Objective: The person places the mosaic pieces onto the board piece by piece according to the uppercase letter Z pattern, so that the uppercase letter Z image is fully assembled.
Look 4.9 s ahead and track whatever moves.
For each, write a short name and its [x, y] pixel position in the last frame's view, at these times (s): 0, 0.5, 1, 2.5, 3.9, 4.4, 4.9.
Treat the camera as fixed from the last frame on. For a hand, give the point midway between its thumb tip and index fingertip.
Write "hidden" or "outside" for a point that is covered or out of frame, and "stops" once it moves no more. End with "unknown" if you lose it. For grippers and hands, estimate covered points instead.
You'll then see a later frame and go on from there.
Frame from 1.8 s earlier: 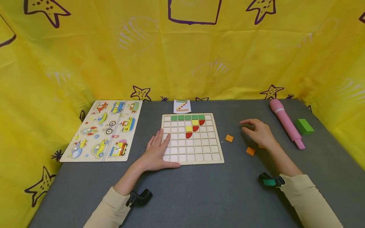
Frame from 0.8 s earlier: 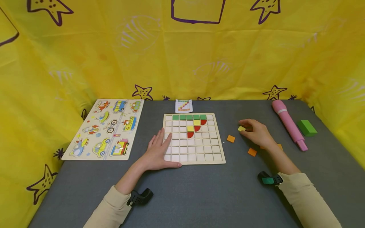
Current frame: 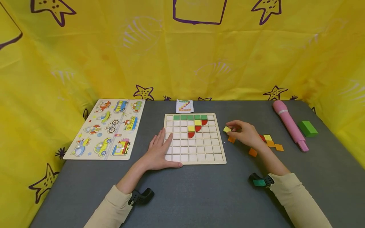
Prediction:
yellow square tile: [227, 130] [202, 132] [185, 134] stops
red quarter-circle tile: [262, 137] [262, 137] [262, 137] [262, 137] [250, 137] [244, 137] [226, 135]
right hand: [226, 130] [199, 133] [183, 136] [248, 135] [248, 138] [244, 138] [225, 138]

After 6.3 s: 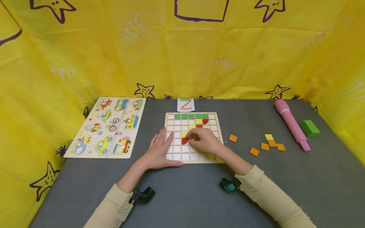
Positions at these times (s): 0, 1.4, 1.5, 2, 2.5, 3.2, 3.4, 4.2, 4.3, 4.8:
yellow square tile: [269, 137] [269, 137] [269, 137] [255, 134] [248, 135] [216, 138] [206, 140] [178, 141] stops
right hand: [186, 141] [258, 135] [260, 135] [252, 135] [246, 136] [214, 139] [204, 142] [175, 142] [175, 142] [182, 140]

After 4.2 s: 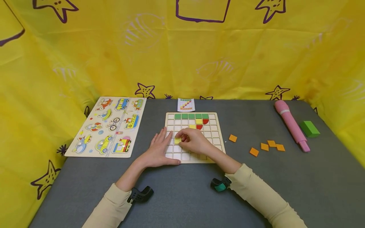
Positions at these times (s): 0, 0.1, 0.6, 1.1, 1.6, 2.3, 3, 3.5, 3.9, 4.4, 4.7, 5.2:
orange square tile: [233, 138] [233, 138] [233, 138] [233, 138] [233, 138] [224, 138] [192, 146] [178, 148] stops
right hand: [176, 142] [176, 142] [182, 140] [216, 140] [234, 141] [225, 140] [192, 150] [178, 151] [178, 151] [186, 150] [201, 148] [228, 150]

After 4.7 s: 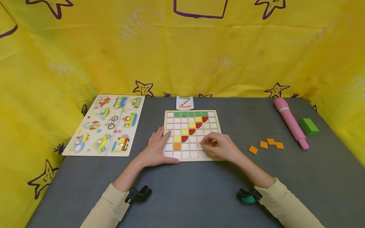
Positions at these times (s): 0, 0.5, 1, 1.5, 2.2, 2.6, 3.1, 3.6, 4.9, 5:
orange square tile: [253, 149] [253, 149] [253, 149] [239, 147] [221, 145] [201, 146] [188, 147] stops
right hand: [200, 147] [227, 148] [245, 149] [238, 148] [219, 146] [200, 148] [187, 150] [184, 149] [236, 144] [242, 144]

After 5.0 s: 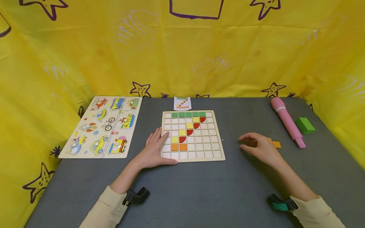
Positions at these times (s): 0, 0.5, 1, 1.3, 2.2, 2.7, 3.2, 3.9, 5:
orange square tile: hidden [261, 144] [248, 144] [243, 144] [212, 144] [194, 146] [191, 146] stops
right hand: [239, 144] [252, 144] [244, 144] [241, 143] [210, 145] [192, 148] [190, 148] [215, 145] [255, 141]

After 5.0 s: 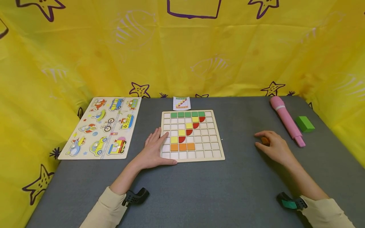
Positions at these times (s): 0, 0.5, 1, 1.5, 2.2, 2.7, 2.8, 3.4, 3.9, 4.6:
orange square tile: [265, 141] [249, 146] [243, 146] [235, 146] [207, 147] [200, 147] stops
right hand: [255, 140] [245, 143] [242, 147] [233, 146] [206, 148] [200, 148] [199, 148] [207, 147] [232, 144] [257, 141]

